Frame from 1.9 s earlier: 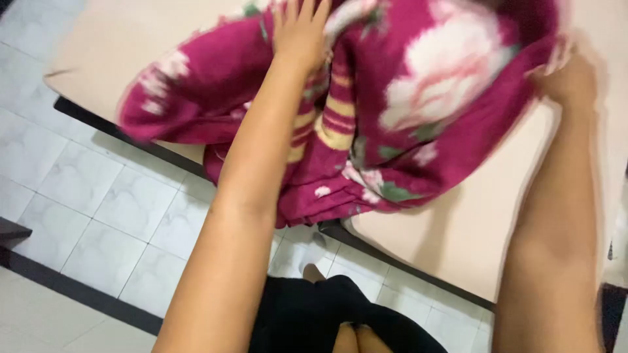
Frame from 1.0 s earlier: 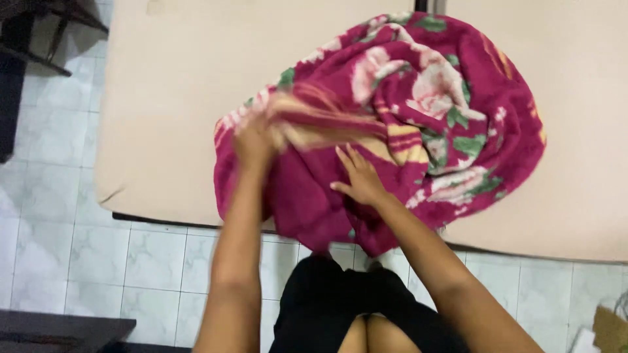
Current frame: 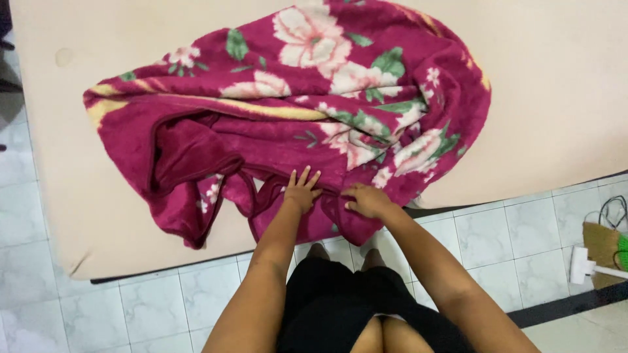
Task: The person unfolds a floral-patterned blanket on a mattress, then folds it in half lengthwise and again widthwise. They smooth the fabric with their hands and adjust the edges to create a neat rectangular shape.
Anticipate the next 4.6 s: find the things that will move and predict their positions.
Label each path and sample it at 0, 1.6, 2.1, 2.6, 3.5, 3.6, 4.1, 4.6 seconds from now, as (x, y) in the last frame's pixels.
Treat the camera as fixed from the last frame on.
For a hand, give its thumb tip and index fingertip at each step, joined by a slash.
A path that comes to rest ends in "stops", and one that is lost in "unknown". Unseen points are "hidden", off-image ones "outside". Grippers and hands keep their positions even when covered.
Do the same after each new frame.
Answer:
magenta floral blanket: (304, 118) (359, 121) (355, 134) (309, 135) (296, 117) (287, 110) (286, 110) (216, 124)
left hand: (312, 202)/(320, 189) (321, 150)/(325, 139) (288, 158)/(273, 162) (220, 219)/(215, 213) (215, 180)/(217, 183) (204, 176)/(207, 178) (206, 167)/(218, 177) outside

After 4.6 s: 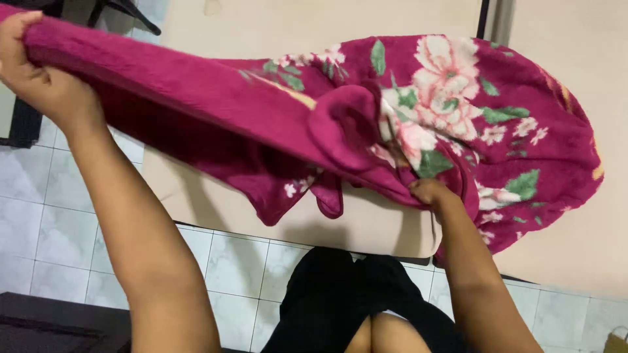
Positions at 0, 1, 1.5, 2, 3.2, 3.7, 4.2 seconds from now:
magenta floral blanket: (373, 132) (386, 148) (392, 149) (391, 144) (412, 131) (366, 163) outside
left hand: (55, 58)/(46, 26) (207, 199)/(206, 198) (184, 177)/(174, 175) (244, 203)/(242, 209) (229, 235)/(223, 234) (112, 74)/(112, 80) outside
right hand: (413, 185)/(415, 191) (364, 158)/(374, 155) (592, 149)/outside (403, 179)/(430, 157) (409, 143)/(406, 128) (456, 104)/(449, 97) outside

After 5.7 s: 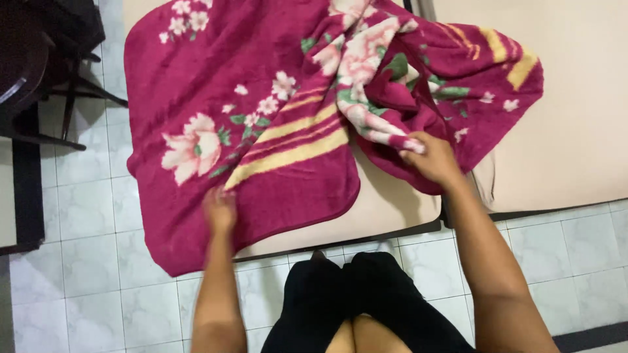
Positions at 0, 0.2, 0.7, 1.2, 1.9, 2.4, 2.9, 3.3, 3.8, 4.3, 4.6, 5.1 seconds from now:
magenta floral blanket: (304, 113) (317, 100) (363, 107) (404, 139) (489, 117) (421, 111) (527, 148) (442, 127) (430, 123) (549, 157) (576, 144) outside
left hand: (187, 200)/(190, 193) (373, 200)/(351, 155) (407, 174)/(390, 165) (381, 249)/(352, 243) (499, 207)/(484, 200) (519, 241)/(496, 240) (564, 281)/(550, 279) (543, 283)/(529, 287) (540, 257)/(530, 258) (627, 277)/(617, 276) outside outside
right hand: (402, 160)/(406, 140) (376, 165)/(376, 148) (467, 174)/(462, 145) (475, 177)/(480, 168) (509, 178)/(488, 168) (448, 168)/(434, 169) (496, 170)/(482, 168) (462, 174)/(451, 175) (463, 162)/(462, 159) outside/(620, 174) outside outside

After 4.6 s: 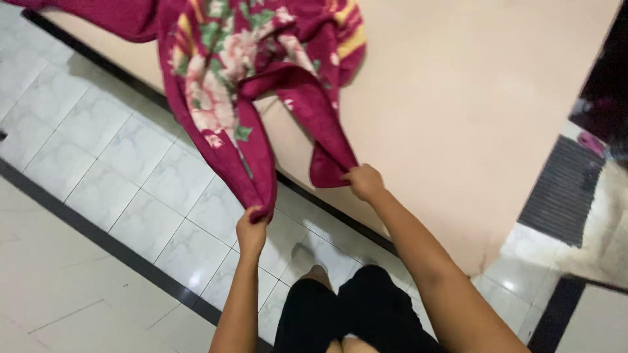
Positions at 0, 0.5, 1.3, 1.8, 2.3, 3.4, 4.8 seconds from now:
magenta floral blanket: (250, 59) (440, 66) (389, 92) (452, 111) (470, 119) (429, 82) (418, 74)
left hand: (272, 216)/(266, 208) (371, 232)/(358, 234) (452, 239)/(449, 227) (485, 223)/(485, 209) (488, 254)/(478, 244) (451, 236)/(439, 230) (440, 236)/(432, 228)
right hand: (356, 183)/(347, 180) outside (543, 168)/(537, 163) (590, 138)/(586, 131) (588, 154)/(578, 151) (514, 77)/(512, 70) (486, 91)/(471, 87)

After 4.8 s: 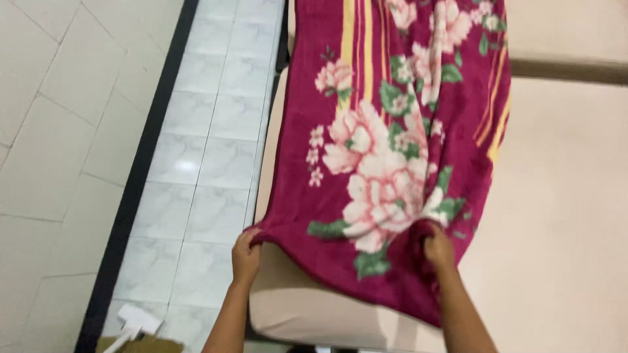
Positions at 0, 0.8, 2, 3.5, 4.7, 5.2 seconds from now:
magenta floral blanket: (388, 142) (385, 139) (421, 235) (401, 215) (400, 230) (404, 238)
left hand: (256, 236)/(259, 224) (250, 225)/(253, 216) (223, 347)/(222, 334) (381, 344)/(385, 344) (256, 320)/(258, 325) outside
right hand: (431, 234)/(428, 221) (420, 228)/(416, 219) outside (570, 340)/(569, 341) (371, 320)/(389, 329) outside

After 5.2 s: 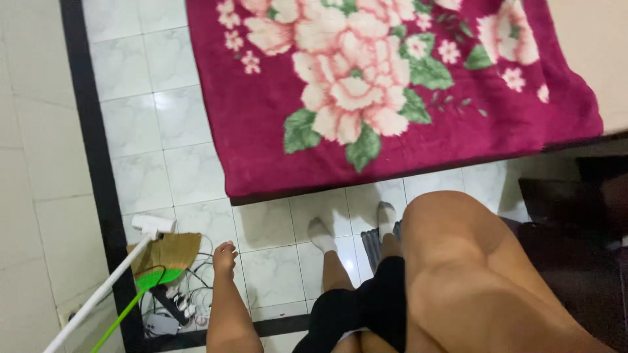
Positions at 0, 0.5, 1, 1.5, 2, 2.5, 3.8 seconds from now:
magenta floral blanket: (378, 83) (378, 83) (359, 47) (388, 43) (372, 46) (357, 11) (357, 11)
left hand: (231, 239)/(227, 242) (326, 150)/(321, 144) (434, 135)/(429, 110) (421, 139)/(415, 118) (307, 159)/(294, 149) (173, 207)/(165, 203) outside
right hand: (374, 284)/(389, 283) (509, 76)/(509, 71) (552, 117)/(572, 117) outside (426, 116)/(437, 84) (252, 136)/(251, 113) outside

